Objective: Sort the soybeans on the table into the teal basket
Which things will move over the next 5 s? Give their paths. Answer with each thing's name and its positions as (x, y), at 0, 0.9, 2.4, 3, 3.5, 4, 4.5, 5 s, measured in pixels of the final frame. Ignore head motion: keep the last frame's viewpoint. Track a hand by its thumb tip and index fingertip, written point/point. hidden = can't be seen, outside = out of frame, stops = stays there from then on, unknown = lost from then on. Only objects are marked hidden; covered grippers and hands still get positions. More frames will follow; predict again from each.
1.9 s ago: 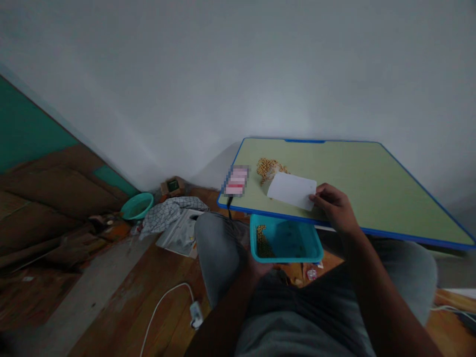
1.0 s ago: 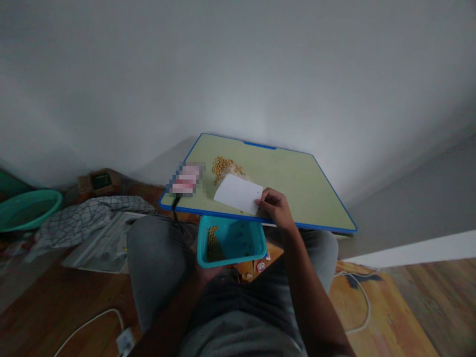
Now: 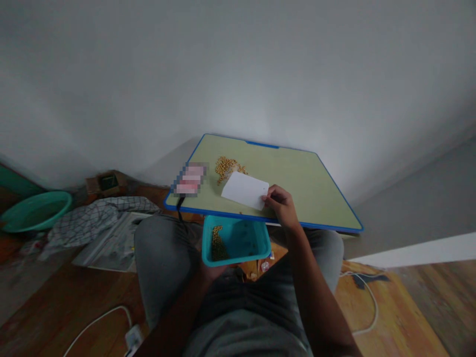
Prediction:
white plastic scraper card: (245, 189) (252, 185) (249, 185) (248, 186) (240, 190) (236, 196) (234, 198) (252, 182)
right hand: (259, 198)/(267, 201) (264, 192)/(271, 196) (263, 194)/(268, 197) (262, 195)/(267, 198) (256, 198)/(261, 201) (253, 200)/(257, 203) (251, 200)/(255, 202) (264, 189)/(271, 193)

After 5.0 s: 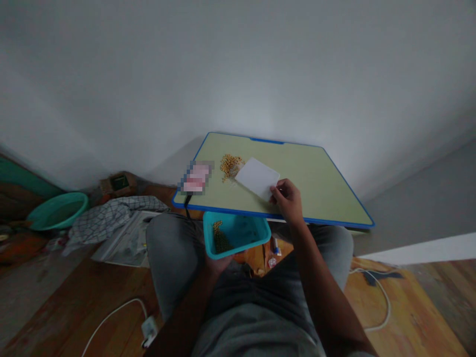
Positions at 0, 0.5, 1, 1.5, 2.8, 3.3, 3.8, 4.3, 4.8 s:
white plastic scraper card: (257, 178) (257, 182) (257, 180) (254, 180) (249, 182) (247, 182) (234, 178) (231, 189) (255, 167)
right hand: (270, 185)/(277, 189) (266, 190)/(274, 193) (266, 189)/(273, 193) (265, 190)/(271, 192) (262, 190)/(269, 194) (261, 190)/(267, 194) (249, 185)/(252, 188) (248, 190)/(249, 193) (266, 178)/(269, 183)

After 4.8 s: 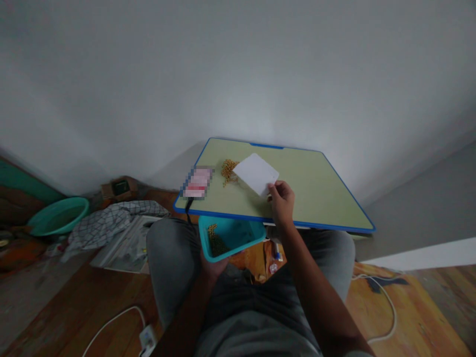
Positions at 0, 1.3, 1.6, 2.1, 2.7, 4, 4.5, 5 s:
white plastic scraper card: (256, 173) (245, 191) (251, 189) (261, 182) (270, 150) (256, 157) (239, 148) (232, 150)
right hand: (267, 183)/(270, 188) (257, 196)/(255, 180) (261, 194)/(261, 179) (270, 190)/(273, 176) (276, 155)/(283, 145) (265, 161)/(267, 153) (250, 147)/(248, 137) (241, 146)/(241, 141)

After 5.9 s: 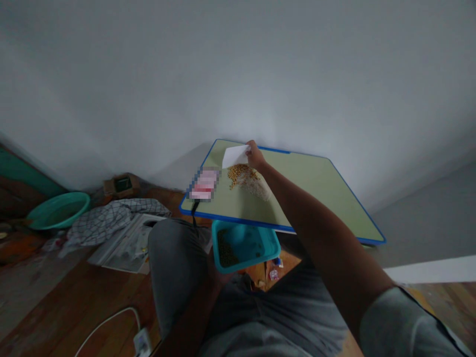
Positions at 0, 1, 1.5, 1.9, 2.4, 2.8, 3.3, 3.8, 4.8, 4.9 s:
white plastic scraper card: (236, 156) (237, 166) (250, 157) (291, 165) (288, 175) (294, 186) (297, 203) (296, 210) (283, 212) (281, 213)
right hand: (242, 151)/(242, 147) (242, 159)/(244, 155) (265, 158)/(268, 154) (298, 169)/(302, 165) (296, 179)/(299, 175) (303, 191)/(307, 188) (308, 209)/(313, 206) (305, 216)/(313, 214) (294, 219)/(303, 218) (293, 219)/(302, 218)

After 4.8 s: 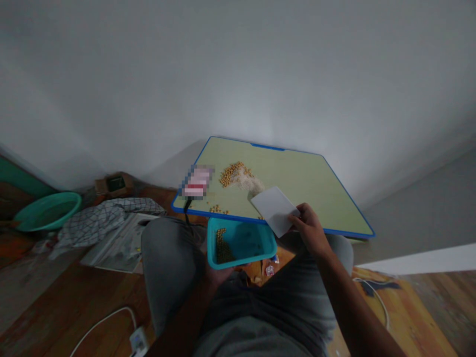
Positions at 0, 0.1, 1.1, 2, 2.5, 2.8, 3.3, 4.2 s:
white plastic scraper card: (275, 209) (274, 210) (281, 188) (276, 194) (274, 195) (273, 194) (269, 197) (257, 197)
right hand: (286, 215)/(295, 214) (285, 216)/(294, 214) (293, 192)/(294, 188) (289, 195)/(291, 191) (287, 195)/(288, 192) (286, 195)/(286, 191) (283, 197)/(283, 194) (271, 200)/(270, 189)

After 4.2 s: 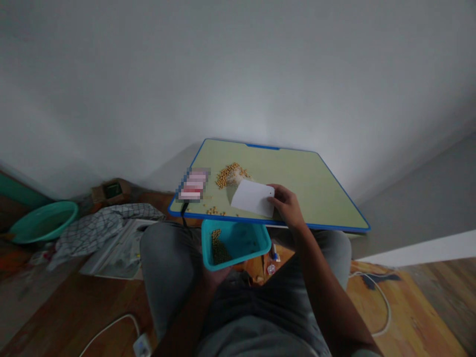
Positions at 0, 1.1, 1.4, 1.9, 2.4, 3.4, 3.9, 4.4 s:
white plastic scraper card: (253, 197) (247, 194) (246, 196) (246, 201) (242, 200) (239, 201) (238, 198) (238, 193)
right hand: (267, 199)/(266, 189) (261, 192)/(257, 183) (261, 196)/(257, 186) (259, 198)/(256, 187) (256, 199)/(252, 187) (253, 198)/(249, 188) (252, 197)/(248, 187) (252, 194)/(249, 183)

